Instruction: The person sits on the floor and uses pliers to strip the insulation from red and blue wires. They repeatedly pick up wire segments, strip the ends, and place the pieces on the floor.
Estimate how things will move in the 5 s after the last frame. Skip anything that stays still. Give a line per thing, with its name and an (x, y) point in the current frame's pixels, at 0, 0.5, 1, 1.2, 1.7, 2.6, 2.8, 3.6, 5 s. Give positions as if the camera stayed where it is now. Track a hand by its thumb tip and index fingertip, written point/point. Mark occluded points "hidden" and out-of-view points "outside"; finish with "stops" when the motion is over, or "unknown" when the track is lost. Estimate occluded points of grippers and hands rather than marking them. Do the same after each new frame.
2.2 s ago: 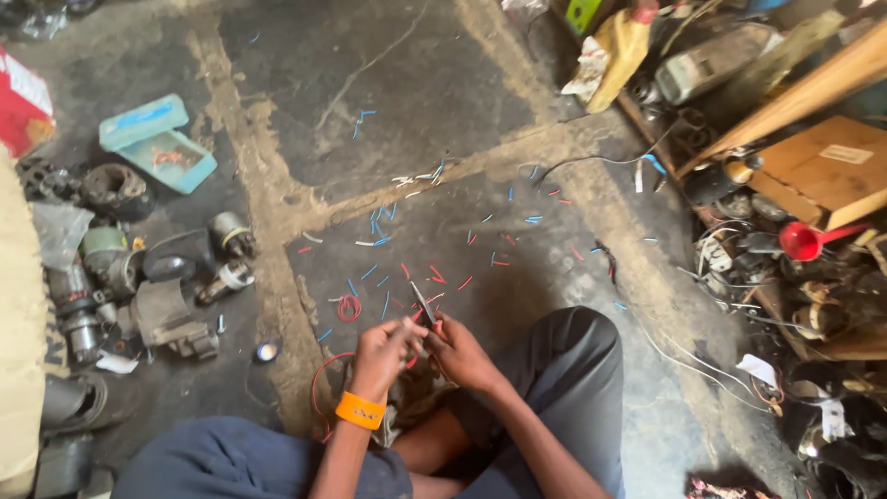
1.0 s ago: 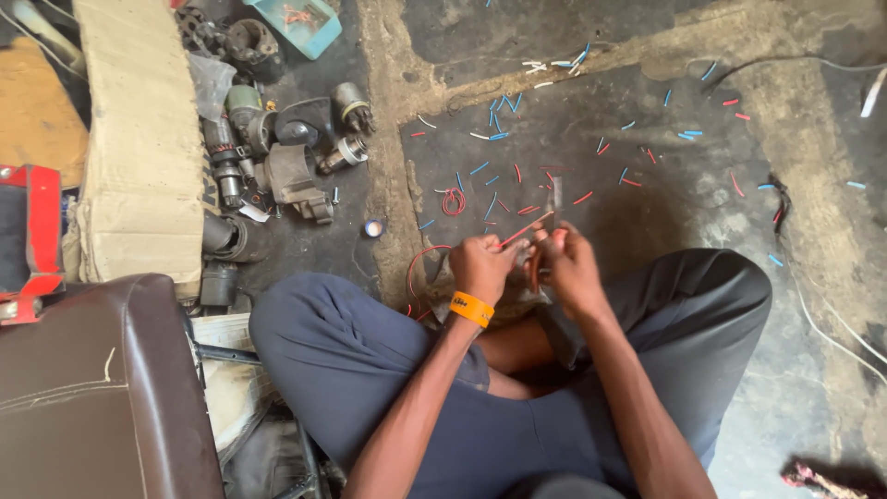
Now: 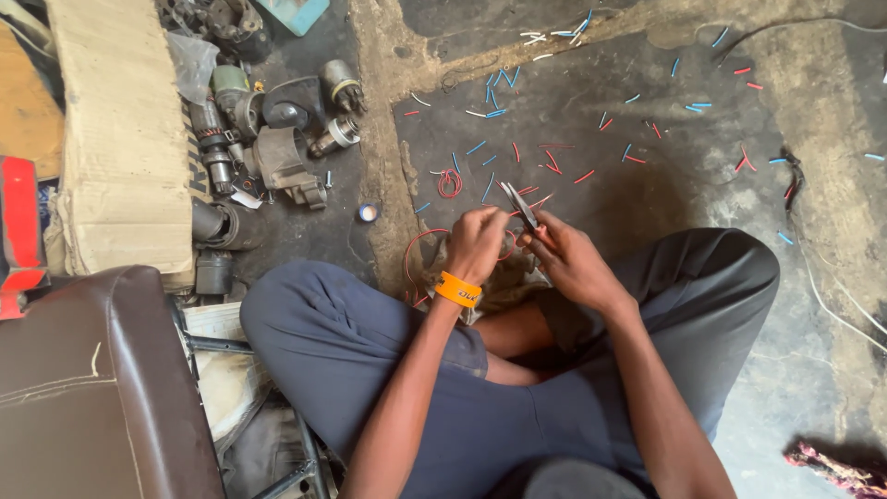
left hand: (500, 214)/(490, 237) (506, 217)/(503, 231) (531, 226)/(496, 235) (536, 222)/(497, 237) (538, 216)/(499, 239) (508, 206)/(501, 233) (511, 207)/(509, 231) (511, 187)/(523, 179) (531, 222)/(515, 220)
right hand: (525, 239)/(527, 229) (520, 242)/(530, 235) (526, 236)/(530, 235) (534, 235)/(535, 219) (536, 229)/(555, 210) (534, 232)/(533, 224) (533, 226)/(540, 230) (517, 234)/(509, 227) (537, 234)/(540, 221)

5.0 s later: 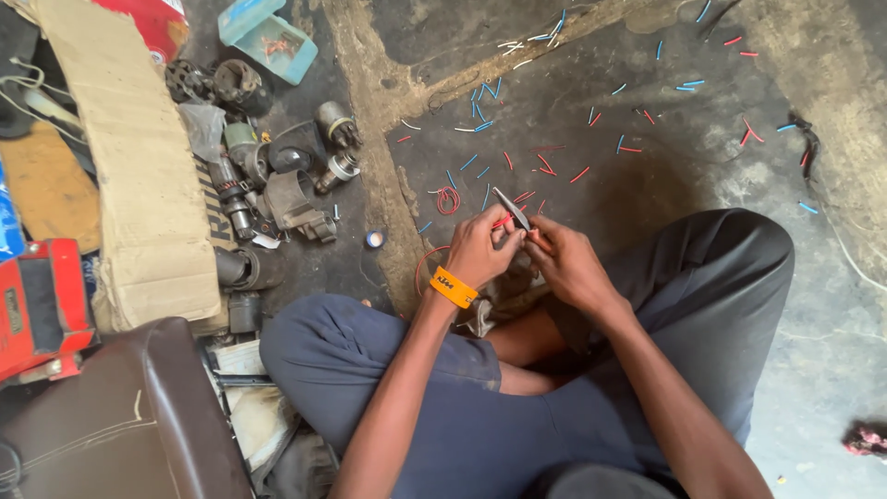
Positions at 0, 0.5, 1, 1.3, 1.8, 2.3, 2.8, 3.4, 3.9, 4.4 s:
long red wire: (500, 223) (503, 222) (497, 231) (504, 222) (509, 228) (507, 231) (509, 231) (515, 228) (518, 220) (524, 226)
left hand: (520, 232)/(504, 231) (524, 231)/(497, 239) (511, 240)/(503, 240) (506, 222)/(513, 233) (508, 225)/(508, 232) (527, 242)/(495, 247) (533, 241)/(489, 248) (539, 232)/(495, 249) (520, 218)/(506, 248) (526, 224)/(508, 250)
right hand: (523, 243)/(526, 230) (523, 244)/(523, 245) (522, 245)/(531, 238) (515, 244)/(514, 241) (521, 244)/(525, 232) (521, 250)/(515, 248) (523, 246)/(517, 247) (535, 239)/(530, 234) (534, 239)/(526, 228) (527, 240)/(533, 239)

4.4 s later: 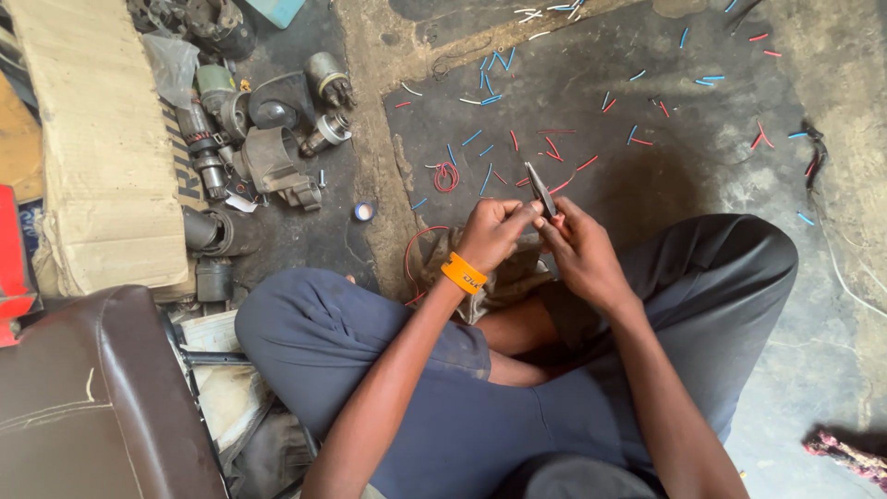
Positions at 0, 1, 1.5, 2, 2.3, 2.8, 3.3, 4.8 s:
red-handled needle-nose pliers: (549, 205) (549, 200) (540, 206) (535, 203) (659, 154) (560, 207) (526, 229) (523, 221)
long red wire: (534, 207) (525, 198) (521, 207) (519, 207) (508, 235) (484, 217) (493, 223) (475, 191)
left hand: (537, 205)/(513, 231) (524, 197)/(515, 222) (520, 201)/(511, 234) (522, 206)/(526, 220) (527, 229)/(514, 259) (477, 200)/(457, 230) (484, 198)/(467, 229) (477, 196)/(489, 185)
right hand: (537, 222)/(542, 221) (536, 218)/(534, 217) (530, 221)/(541, 227) (531, 220)/(537, 214) (622, 160)/(617, 167) (560, 231)/(542, 213) (535, 249)/(516, 224) (519, 241)/(522, 230)

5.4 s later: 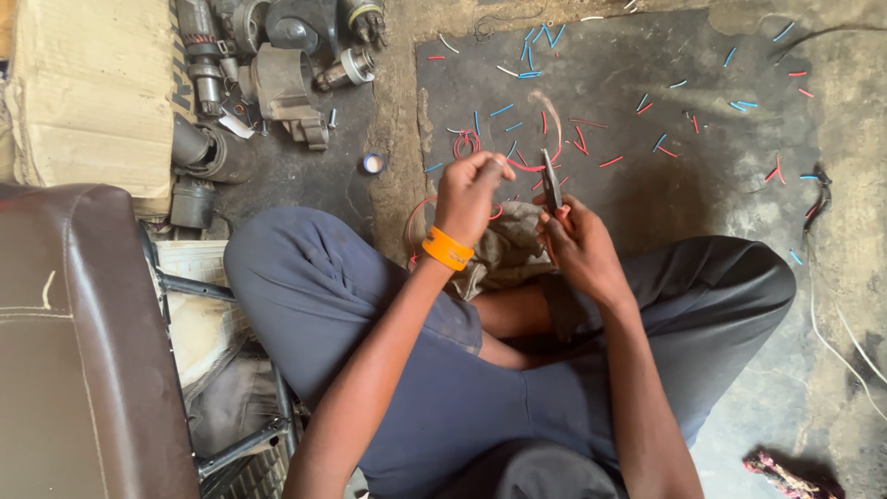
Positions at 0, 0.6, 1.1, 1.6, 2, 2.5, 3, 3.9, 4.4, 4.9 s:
red-handled needle-nose pliers: (553, 194) (550, 198) (575, 180) (643, 164) (623, 168) (609, 177) (594, 189) (595, 179) (615, 176) (602, 181)
long red wire: (510, 164) (526, 166) (538, 177) (593, 172) (592, 192) (544, 148) (569, 185) (571, 182) (572, 188) (566, 189)
left hand: (499, 159)/(508, 178) (516, 168)/(522, 189) (517, 173)/(524, 187) (514, 161)/(501, 124) (594, 202)/(603, 218) (583, 151)/(589, 132) (589, 197)/(569, 192) (587, 186)/(549, 198) (570, 204)/(558, 200) (665, 207)/(671, 199)
right hand: (545, 216)/(537, 206) (545, 216)/(535, 199) (565, 197)/(560, 190) (623, 183)/(617, 180) (602, 191)/(602, 194) (592, 189)/(589, 201) (590, 214)/(592, 218) (588, 200)/(590, 188) (607, 203)/(602, 181) (533, 250)/(533, 242)

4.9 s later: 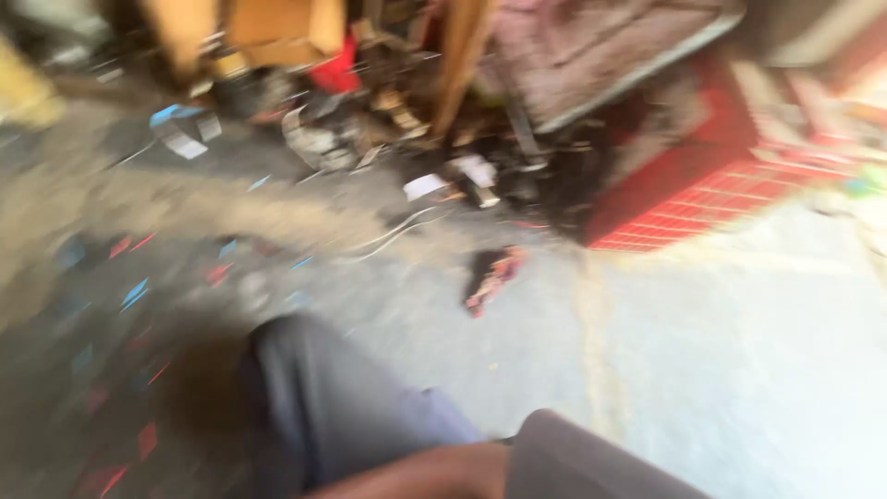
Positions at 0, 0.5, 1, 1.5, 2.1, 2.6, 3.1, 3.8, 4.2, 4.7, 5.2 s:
red-handled needle-nose pliers: (151, 452) (146, 474) (141, 498) (142, 483) (147, 461) (136, 416) (146, 476) (122, 480) (121, 497) (145, 443) (179, 358)
left hand: (189, 399)/(188, 386) (198, 365)/(192, 352) outside outside outside outside outside outside outside outside outside
right hand: outside (231, 418)/(223, 410) outside outside outside (117, 470)/(98, 466) outside (137, 498)/(89, 494) outside (122, 487)/(107, 474) (147, 394)/(147, 393)

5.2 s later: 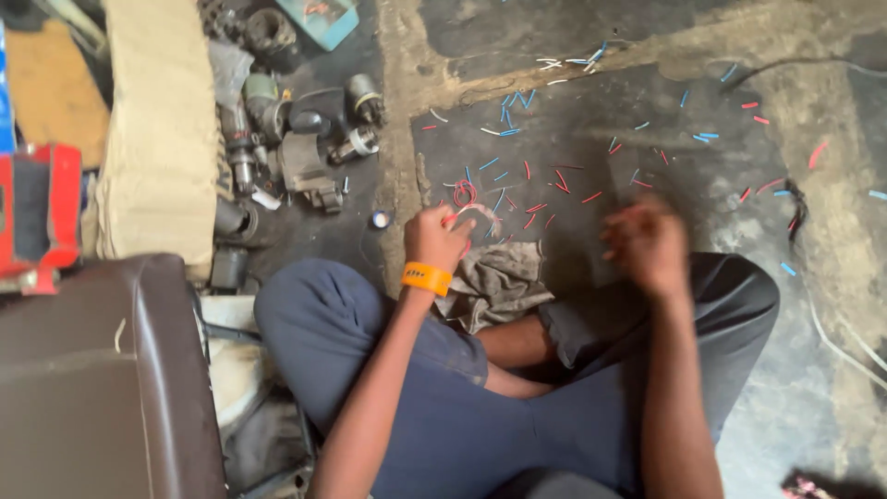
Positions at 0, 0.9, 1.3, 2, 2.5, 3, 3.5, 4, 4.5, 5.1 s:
red-handled needle-nose pliers: (631, 208) (574, 223) stops
long red wire: (449, 219) (468, 203) (445, 203) (446, 216) stops
dirty grey rag: (496, 281) (502, 292) (590, 322) (583, 364) (564, 349) (582, 354) (496, 292) (514, 321) (476, 318) (513, 268)
left hand: (467, 227)/(438, 237) (477, 207)/(467, 207) (441, 216)/(436, 203) (562, 345)/(571, 331) (574, 374)/(581, 347) (560, 359)/(567, 336) (549, 353)/(551, 330) (518, 326)/(519, 313) (482, 312)/(500, 282) (520, 265)/(533, 240)
right hand: (627, 210)/(622, 208) (542, 302)/(541, 296) (659, 299)/(655, 292) (571, 323)/(578, 304) (711, 326)/(648, 282) (467, 386)/(504, 301) (585, 311)/(538, 297) (532, 339)/(513, 322) (485, 310)/(479, 298) (542, 270)/(544, 258)

